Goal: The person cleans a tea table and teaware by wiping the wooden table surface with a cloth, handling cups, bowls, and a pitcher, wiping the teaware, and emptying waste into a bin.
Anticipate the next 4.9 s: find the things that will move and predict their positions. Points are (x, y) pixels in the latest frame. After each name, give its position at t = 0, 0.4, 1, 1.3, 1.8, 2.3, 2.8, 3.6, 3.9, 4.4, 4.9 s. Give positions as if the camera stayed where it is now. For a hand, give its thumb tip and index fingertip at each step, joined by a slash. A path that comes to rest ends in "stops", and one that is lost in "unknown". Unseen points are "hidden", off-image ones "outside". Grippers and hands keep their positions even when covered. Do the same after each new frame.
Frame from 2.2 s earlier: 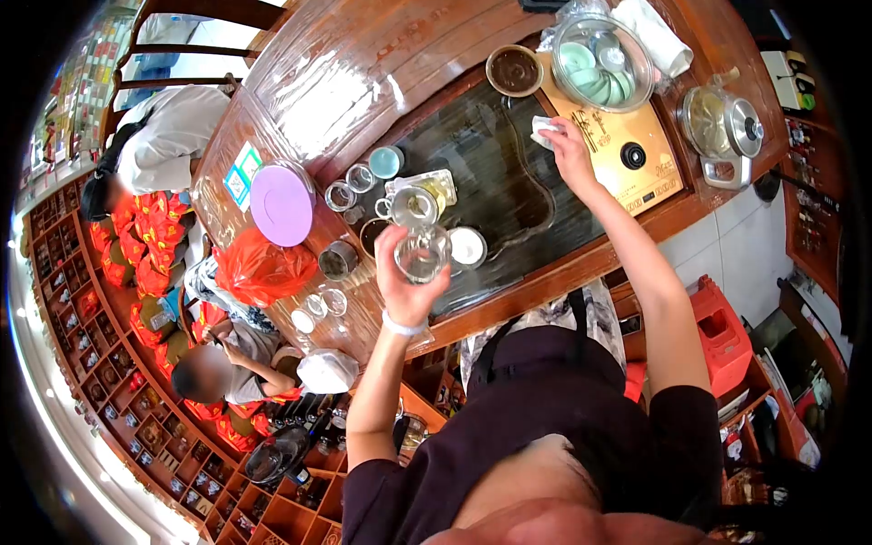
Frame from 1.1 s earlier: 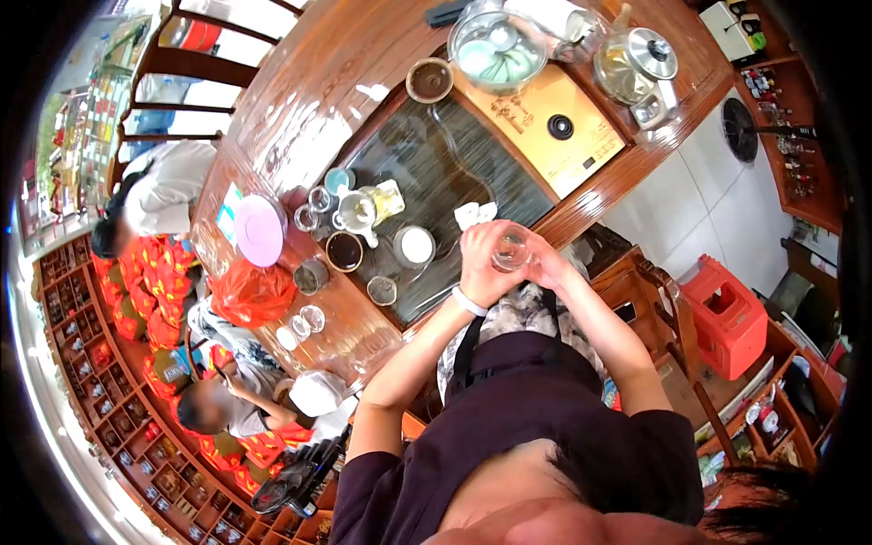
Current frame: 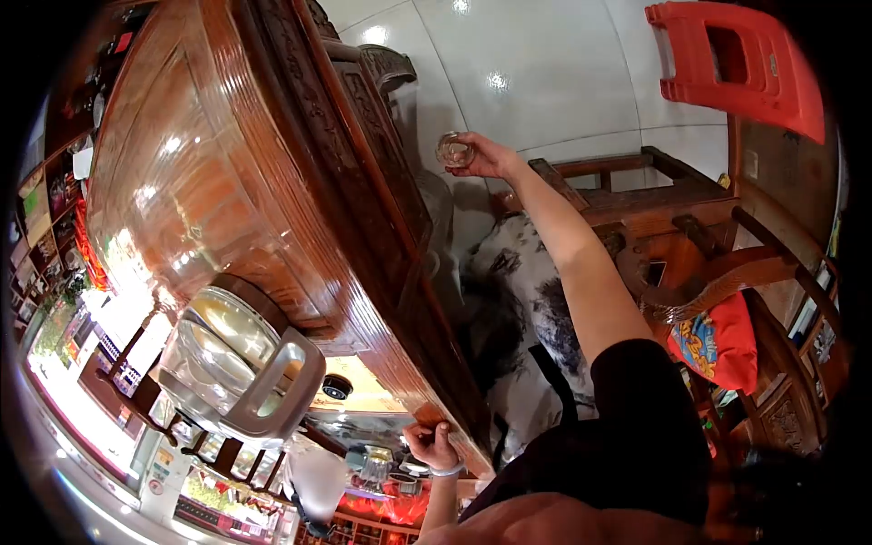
clear drinking glass: (455, 150) (465, 174) outside hidden hidden hidden (99, 99) (84, 132) (105, 49) hidden (147, 185)
orange waste bin: hidden hidden hidden (174, 153) (174, 153) (174, 153) (174, 153) (125, 112) (127, 38) hidden outside
left hand: (443, 421)/(429, 434) (446, 420)/(430, 432) (408, 377)/(393, 373) (192, 52)/(168, 89) (205, 48)/(180, 95) unknown
right hand: (458, 138)/(444, 145) (474, 157)/(439, 162) unknown

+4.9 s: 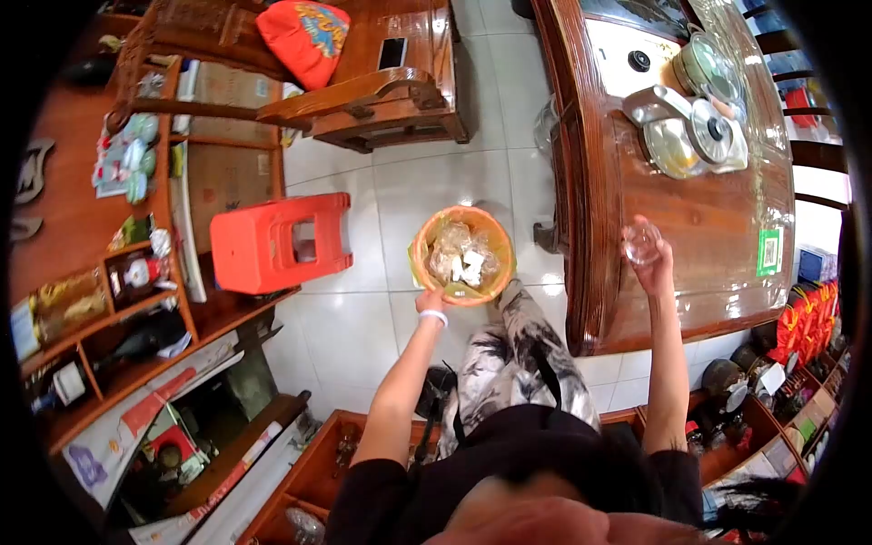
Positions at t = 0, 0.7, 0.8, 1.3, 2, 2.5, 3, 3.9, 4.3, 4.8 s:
clear drinking glass: (640, 244) (651, 259) (658, 256) (634, 92) outside outside outside outside outside outside
orange waste bin: (462, 255) (545, 183) (545, 183) hidden hidden hidden hidden hidden hidden hidden
brown ceramic bowl with handle: hidden hidden hidden (708, 41) (708, 41) (707, 47) outside outside (687, 22) (707, 54)
left hand: (442, 290)/(442, 287) (516, 215)/(517, 207) (502, 230)/(510, 222) (603, 90)/(621, 54) outside outside outside outside outside (664, 0)/outside
right hand: (661, 242)/(636, 221) (668, 266)/(657, 238) (674, 256)/(661, 237) (664, 98)/(632, 81) (646, 6)/(635, 11) (701, 54)/(694, 57) (669, 5)/(660, 4) outside (680, 27)/(673, 24) (700, 54)/(694, 52)

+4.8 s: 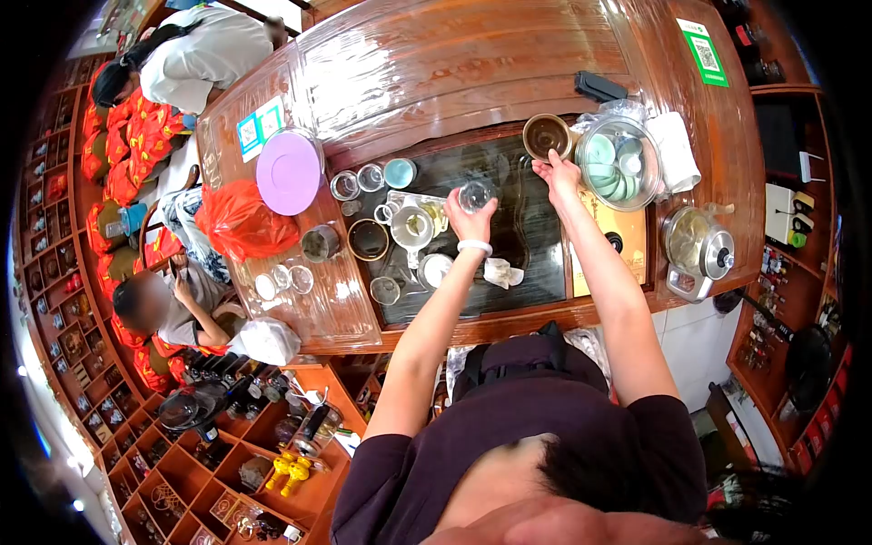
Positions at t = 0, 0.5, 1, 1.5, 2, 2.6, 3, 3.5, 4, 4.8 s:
clear drinking glass: (474, 198) (490, 165) (485, 208) (496, 158) (504, 156) stops
crumpled white wiping cloth: (503, 274) (492, 266) (524, 261) (476, 264) (517, 226) (489, 203) (476, 238) (527, 259) (532, 259) (543, 259)
white gaiwan lid: (436, 270) (436, 270) (436, 270) hidden hidden (445, 272) (454, 281) (494, 229) (507, 262) (472, 262)
glass gaiwan bowl: (435, 272) hidden hidden hidden hidden (443, 276) (451, 284) (490, 235) (509, 266) (620, 344)
left hand: (492, 201)/(458, 189) (502, 172)/(478, 157) (485, 200)/(481, 208) (512, 169)/(482, 145) (511, 191)/(488, 161) (456, 285)/(439, 251) (467, 295)/(450, 260) (503, 244)/(489, 206) (519, 279)/(500, 241) (471, 258)/(486, 252)
right hand: (552, 149)/(546, 154) (500, 285)/(483, 265) (526, 240)/(517, 251) (473, 266)/(483, 281) (514, 226)/(518, 211) (501, 219)/(482, 208) (483, 245)/(474, 239) (530, 268)/(523, 258) (523, 243)/(502, 240) (639, 342)/(623, 321)

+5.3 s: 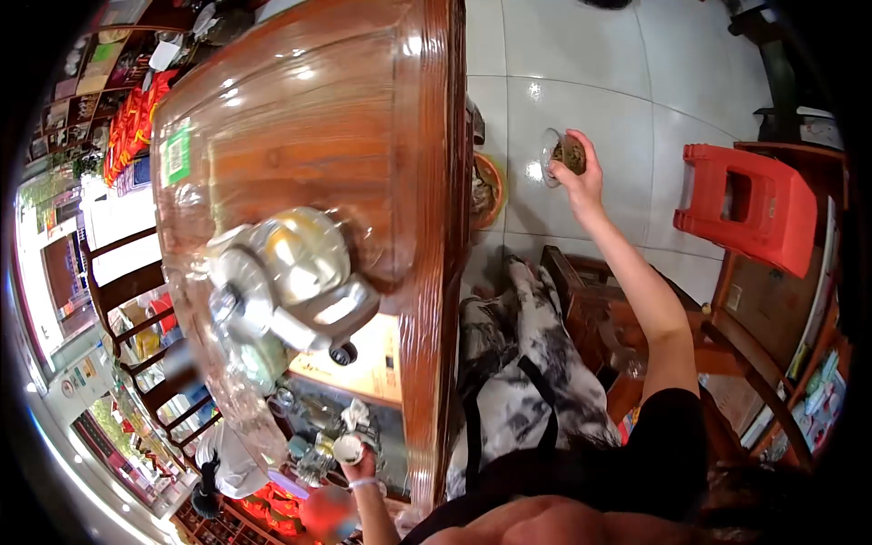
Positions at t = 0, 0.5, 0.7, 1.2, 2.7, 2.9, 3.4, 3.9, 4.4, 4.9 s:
orange waste bin: (485, 191) (485, 191) (485, 191) (498, 190) hidden hidden hidden hidden hidden (492, 213)
white gaiwan lid: (349, 448) (344, 460) (348, 457) (355, 453) (349, 478) (349, 477) (349, 478) (354, 485) (330, 484) (339, 448)
glass gaiwan bowl: (563, 158) (489, 184) (483, 189) (514, 195) (345, 452) stops
left hand: (336, 450)/(342, 437) (334, 458)/(342, 446) (339, 451)/(348, 439) (343, 450)/(349, 438) (346, 481)/(341, 472) (347, 480)/(342, 470) (347, 479)/(343, 472) (351, 486)/(348, 478) (326, 485)/(323, 478) (343, 445)/(330, 447)
right hand: (551, 165)/(562, 139) (484, 193)/(494, 172) (476, 195)/(483, 179) (511, 196)/(515, 184) (330, 446)/(331, 437) (332, 444)/(331, 434) (330, 500)/(327, 496) (310, 478)/(311, 475) (317, 476)/(316, 471) (516, 247)/(519, 244)

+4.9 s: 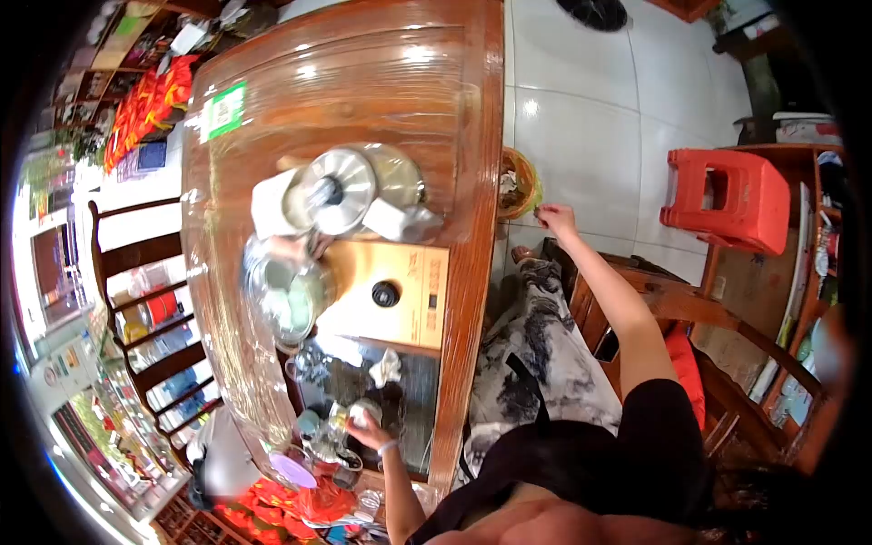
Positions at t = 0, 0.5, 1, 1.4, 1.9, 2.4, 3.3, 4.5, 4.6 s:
tea strainer with handle: (326, 445) (326, 445) (326, 445) (326, 445) (326, 445) (324, 444) (318, 461) (398, 470) (398, 469)
left hand: (363, 412)/(348, 416) (359, 413)/(349, 419) (354, 421)/(344, 426) (377, 408)/(350, 415) (377, 440)/(360, 445) (381, 477)/(383, 474) (344, 431)/(334, 439) (411, 463)/(388, 467) (412, 462)/(389, 466)
right hand: (535, 212)/(537, 211) (519, 185)/(523, 178) (520, 181)/(523, 180) (540, 207)/(539, 206) (380, 410)/(392, 409) (330, 446)/(345, 448) (314, 456)/(322, 455) (353, 482)/(321, 481) (352, 483)/(322, 482)

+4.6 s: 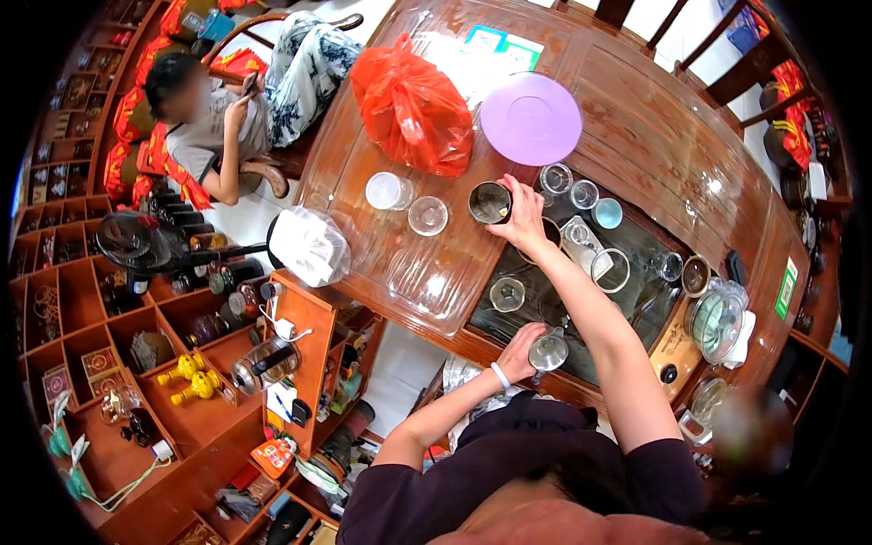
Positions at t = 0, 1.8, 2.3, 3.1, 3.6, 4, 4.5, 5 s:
tea strainer with handle: (548, 352) hidden hidden (547, 354) (540, 351) (540, 335) stops
dark metal cup: (490, 203) hidden (640, 444) (667, 305) (606, 150) (589, 125) (596, 109) (596, 109)
round container with purple lid: (530, 119) (530, 119) (530, 119) (530, 119) (530, 119) (530, 119) (530, 119) (504, 96)
left hand: (544, 360)/(545, 329) (549, 333)/(543, 310) (534, 346)/(522, 321) (548, 368)/(538, 329) (546, 365)/(541, 326) (546, 350)/(536, 311) stops
right hand: (493, 227)/(509, 176) (623, 344)/(626, 341) (634, 444)/(633, 437) (634, 301)/(669, 260) (591, 171)/(615, 140) (576, 151)/(599, 120) (590, 131)/(602, 126) (530, 120)/(523, 136)

